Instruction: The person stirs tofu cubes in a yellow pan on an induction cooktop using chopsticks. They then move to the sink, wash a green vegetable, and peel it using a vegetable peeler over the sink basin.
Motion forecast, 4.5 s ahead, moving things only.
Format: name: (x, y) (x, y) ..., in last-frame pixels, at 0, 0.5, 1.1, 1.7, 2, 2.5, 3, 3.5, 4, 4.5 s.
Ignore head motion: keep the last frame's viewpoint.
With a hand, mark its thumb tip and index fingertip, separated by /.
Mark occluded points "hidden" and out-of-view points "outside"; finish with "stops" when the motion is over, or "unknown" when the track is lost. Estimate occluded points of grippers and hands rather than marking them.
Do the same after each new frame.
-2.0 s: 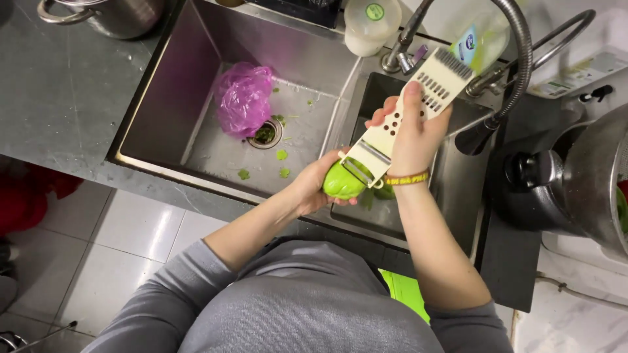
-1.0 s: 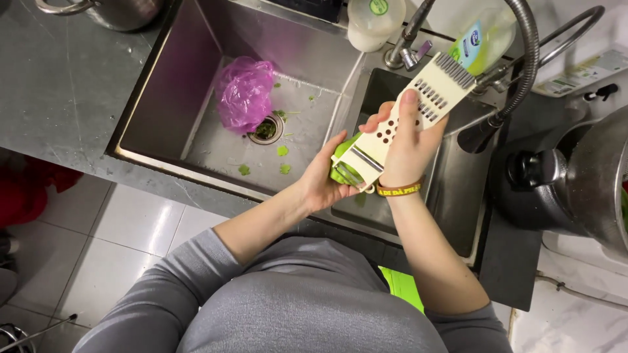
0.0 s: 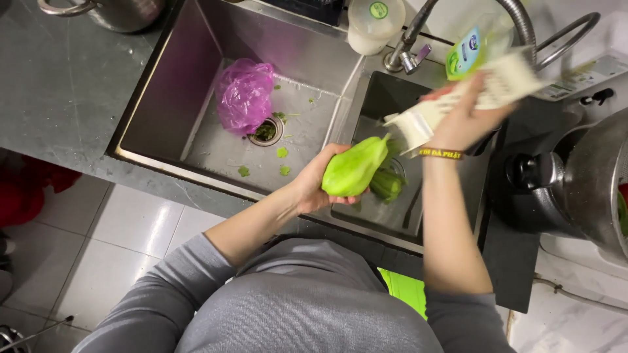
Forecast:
cream multi-purpose peeler and grater: (463, 102) (400, 125) (414, 123) (434, 120) (448, 107) (475, 99) (401, 123) (461, 92) (403, 120) (418, 109)
light green chayote: (353, 168) (353, 170) (354, 174) (357, 172) (355, 164) (350, 155) (356, 165) (349, 163) (356, 166) (358, 157)
left hand: (350, 145)/(365, 172) (351, 138)/(369, 160) (349, 145)/(368, 167) (354, 144)/(371, 172) (350, 141)/(369, 168) (339, 136)/(371, 152) (357, 133)/(372, 157) (347, 139)/(363, 161) (355, 140)/(372, 157) (357, 130)/(374, 149)
right hand: (479, 75)/(494, 76) (412, 90)/(419, 91) (434, 92)/(452, 87) (456, 88)/(465, 86) (470, 76)/(485, 75) (500, 67)/(492, 65) (402, 94)/(412, 89) (474, 62)/(495, 50) (410, 90)/(416, 90) (438, 77)/(433, 79)

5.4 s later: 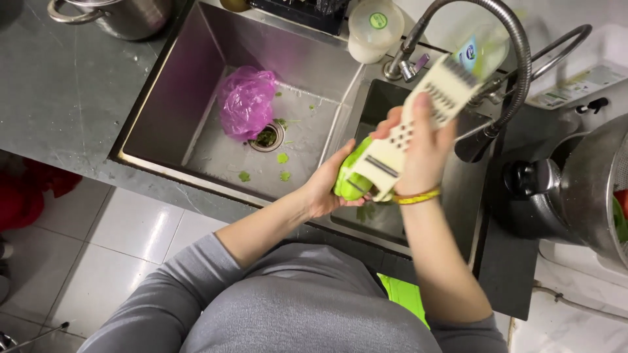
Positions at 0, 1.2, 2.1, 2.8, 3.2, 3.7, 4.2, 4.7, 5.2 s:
cream multi-purpose peeler and grater: (410, 127) (401, 128) (400, 133) (402, 105) (484, 91) (396, 120) (437, 108) (405, 109) (417, 91)
light green chayote: (355, 173) (359, 177) (354, 176) (352, 167) (334, 166) (356, 172) (354, 166) (351, 157) (350, 165)
left hand: (354, 142)/(376, 171) (357, 148)/(371, 171) (356, 143)/(369, 169) (351, 135)/(360, 157) (330, 145)/(347, 160) (357, 150)/(371, 161) (346, 144)/(360, 161) (342, 136)/(353, 148) (340, 146)/(354, 159)
right hand: (427, 94)/(423, 97) (414, 91)/(417, 100) (408, 101)/(415, 102) (411, 72)/(419, 68) (491, 57)/(510, 49) (403, 82)/(401, 91) (453, 71)/(440, 79) (420, 74)/(430, 78) (432, 51)/(439, 55)

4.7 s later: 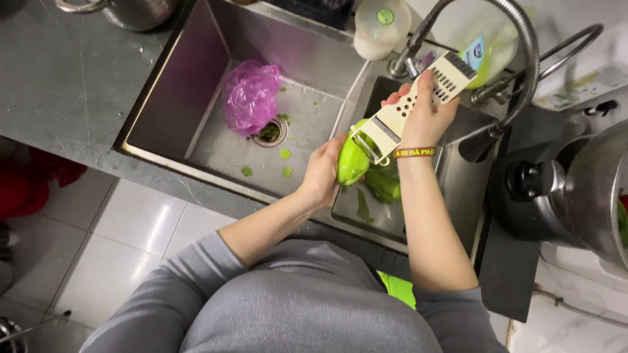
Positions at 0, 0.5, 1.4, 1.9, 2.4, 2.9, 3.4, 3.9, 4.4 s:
cream multi-purpose peeler and grater: (412, 108) (424, 89) (463, 211) (451, 242) (449, 247) (446, 242) (445, 243) (446, 242) (518, 168)
light green chayote: (356, 155) (355, 163) (380, 200) (387, 202) (387, 202) (387, 202) (410, 211) (455, 179) (414, 152)
left hand: (347, 133)/(358, 145) (346, 144)/(359, 157) (371, 214)/(384, 195) (315, 237)/(341, 219) (387, 210)/(385, 208) (361, 206)/(374, 194) (387, 235)/(393, 214) (420, 213)/(421, 180) (402, 188)/(398, 149)
right hand: (428, 72)/(438, 76) (441, 49)/(449, 53) (462, 188)/(486, 190) (463, 226)/(478, 223) (464, 230)/(475, 227) (463, 226)/(477, 225) (461, 225)/(472, 225) (462, 226)/(475, 218) (534, 154)/(550, 148)

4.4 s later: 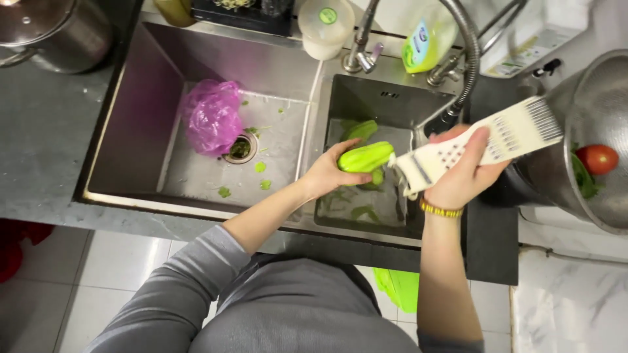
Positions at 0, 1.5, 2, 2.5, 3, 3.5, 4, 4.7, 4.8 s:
cream multi-purpose peeler and grater: (475, 147) (417, 91) (428, 74) (430, 92) (407, 77) (433, 108) (466, 93) (452, 52) (469, 45)
light green chayote: (365, 158) (330, 152) (324, 147) (326, 156) (320, 151) (325, 124) (321, 137) (325, 187) (320, 174)
left hand: (374, 184)/(364, 146) (346, 177)/(341, 149) (339, 170)/(330, 146) (349, 176)/(339, 154) (335, 177)/(327, 137) (311, 112)/(331, 112) (308, 107)/(349, 126) (339, 151)/(355, 186) (329, 145)/(350, 178)
right hand: (486, 131)/(501, 122) (427, 66)/(441, 62) (436, 52)/(468, 34) (439, 64)/(470, 56) (398, 61)/(427, 42) (426, 90)/(436, 84) (483, 74)/(502, 48) (451, 23)/(495, 11) (463, 22)/(512, 3)

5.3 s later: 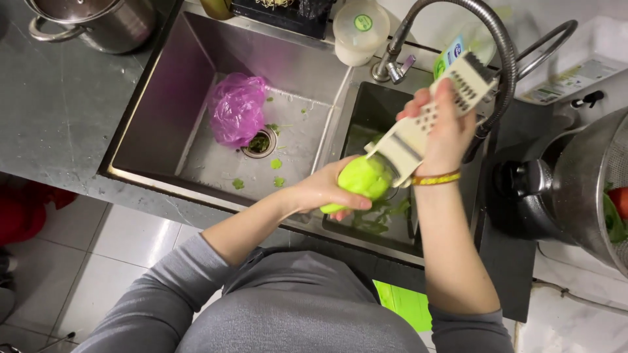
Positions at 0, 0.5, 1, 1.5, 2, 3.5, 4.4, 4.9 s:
cream multi-purpose peeler and grater: (430, 120) (492, 111) (454, 122) (421, 122) (423, 110) (412, 135) (438, 89) (463, 94)
light green chayote: (358, 182) (361, 161) (361, 156) (360, 164) (352, 159) (352, 158) (342, 158) (338, 167)
left hand: (367, 209)/(376, 172) (367, 184)/(372, 142) (371, 177)/(360, 136) (372, 189)/(358, 150) (356, 179)/(342, 146) (363, 187)/(350, 134) (347, 180)/(330, 125) (344, 174)/(333, 141)
right hand: (453, 81)/(461, 78) (514, 80)/(525, 72) (478, 91)/(477, 92) (446, 88)/(469, 87) (442, 81)/(450, 76) (439, 103)/(430, 103) (452, 60)/(468, 51) (481, 60)/(501, 53)

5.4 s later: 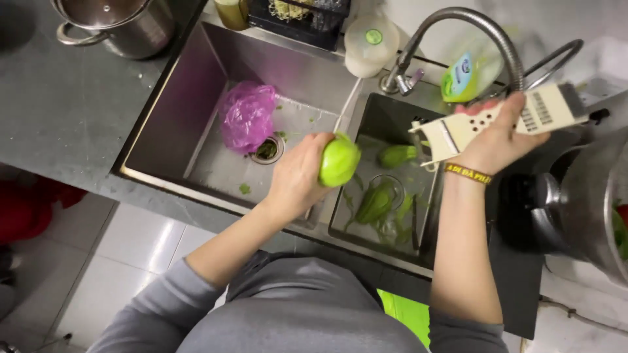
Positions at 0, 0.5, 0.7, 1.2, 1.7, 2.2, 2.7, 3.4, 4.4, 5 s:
cream multi-purpose peeler and grater: (498, 124) (449, 128) (469, 121) (507, 109) (480, 99) (472, 103) (508, 106) (441, 121) (456, 146) (441, 162)
light green chayote: (338, 162) (361, 170) (363, 168) (354, 171) (350, 164) (358, 154) (350, 179) (359, 184) (351, 168) (351, 169)
left hand: (347, 172)/(334, 130) (368, 173)/(369, 151) (375, 196)/(367, 148) (367, 195)/(353, 157) (356, 195)/(345, 155) (361, 189)/(350, 144) (359, 209)/(365, 160) (360, 215)/(379, 189) (345, 127)/(371, 155) (363, 148)/(358, 153)
right hand: (518, 91)/(539, 100) (476, 90)/(461, 99) (484, 88)/(483, 94) (517, 78)/(530, 80) (481, 73)/(524, 74) (487, 70)/(487, 74) (520, 76)/(535, 81) (457, 85)/(460, 88) (474, 107)/(464, 114) (448, 131)/(455, 136)

